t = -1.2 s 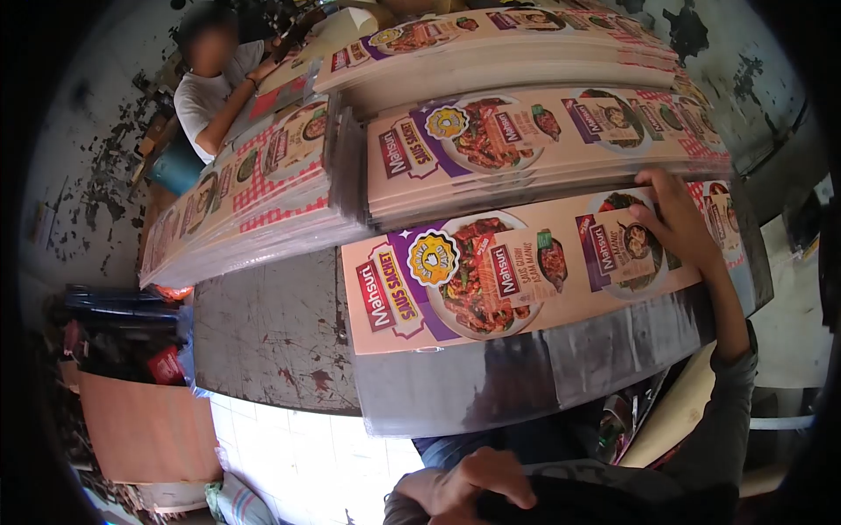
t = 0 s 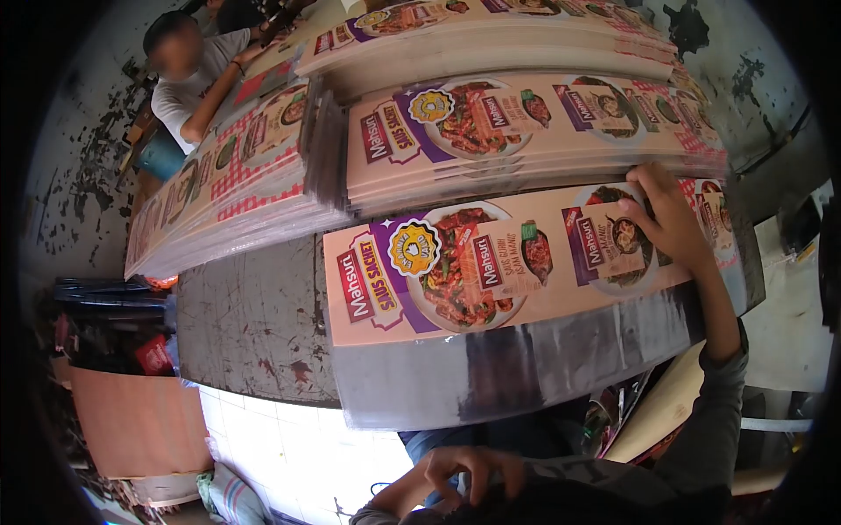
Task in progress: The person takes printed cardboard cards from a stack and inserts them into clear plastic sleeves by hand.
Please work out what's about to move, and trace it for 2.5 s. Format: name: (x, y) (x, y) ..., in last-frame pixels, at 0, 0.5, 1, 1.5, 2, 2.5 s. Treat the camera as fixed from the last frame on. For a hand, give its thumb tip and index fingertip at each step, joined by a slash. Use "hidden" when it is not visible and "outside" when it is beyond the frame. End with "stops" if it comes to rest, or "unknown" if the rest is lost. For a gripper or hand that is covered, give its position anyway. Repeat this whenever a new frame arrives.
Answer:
left hand: (457, 508)/(469, 506) (506, 481)/(508, 477) outside outside outside (487, 449)/(506, 447)

